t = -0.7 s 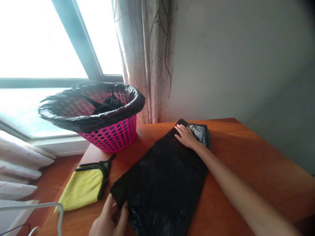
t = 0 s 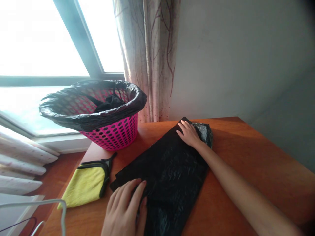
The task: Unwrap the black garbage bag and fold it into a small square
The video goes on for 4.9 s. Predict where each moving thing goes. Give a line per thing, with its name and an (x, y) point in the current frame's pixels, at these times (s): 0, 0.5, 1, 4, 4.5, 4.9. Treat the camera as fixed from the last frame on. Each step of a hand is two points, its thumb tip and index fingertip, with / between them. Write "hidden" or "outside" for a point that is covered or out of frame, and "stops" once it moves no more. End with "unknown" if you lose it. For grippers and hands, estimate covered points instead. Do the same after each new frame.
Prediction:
black garbage bag: (168, 170) (169, 169) (172, 168) (173, 160) stops
left hand: (143, 200)/(146, 183) (146, 194)/(147, 173) (142, 192)/(144, 170) unknown
right hand: (178, 131)/(179, 124) (185, 131)/(185, 125) (198, 134)/(197, 127) (230, 130)/(228, 126) (234, 130)/(234, 126) (230, 132)/(229, 127)

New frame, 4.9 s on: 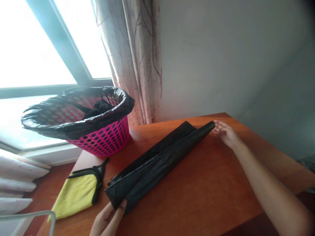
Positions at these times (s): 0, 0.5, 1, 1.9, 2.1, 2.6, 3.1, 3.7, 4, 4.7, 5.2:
black garbage bag: (163, 161) (159, 159) (156, 162) (160, 158) (160, 158) (162, 154) (165, 149) (166, 156) (165, 155) (159, 163) (153, 184)
left hand: (129, 203)/(130, 194) (118, 197)/(118, 189) (116, 192)/(103, 180) (144, 186)/(146, 166) (145, 186)/(146, 166) (160, 178)/(164, 164) (164, 167)/(171, 161) (173, 172)/(177, 168) (175, 171)/(177, 167) (165, 172)/(165, 158) (126, 184)/(133, 169)
right hand: (217, 128)/(215, 123) (200, 124)/(198, 122) (197, 130)/(194, 126) (180, 139)/(180, 132) (179, 139)/(180, 132) (192, 130)/(193, 125) (193, 131)/(193, 133) (179, 117)/(179, 117) (176, 117)/(174, 116) (162, 124)/(158, 123) (160, 224)/(153, 214)

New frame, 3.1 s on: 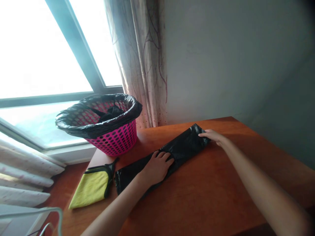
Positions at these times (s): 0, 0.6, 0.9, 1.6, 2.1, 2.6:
black garbage bag: (170, 151) (171, 157) (170, 156) (164, 163) (159, 181) (160, 184)
left hand: (169, 168)/(175, 162) (178, 173)/(181, 169) (179, 172)/(182, 168) (170, 172)/(170, 159) (134, 181)/(140, 167) (176, 187)/(170, 169)
right hand: (198, 134)/(197, 137) (184, 121)/(183, 120) (180, 120)/(179, 119) (166, 126)/(163, 126) (164, 218)/(158, 208) (186, 172)/(181, 169)

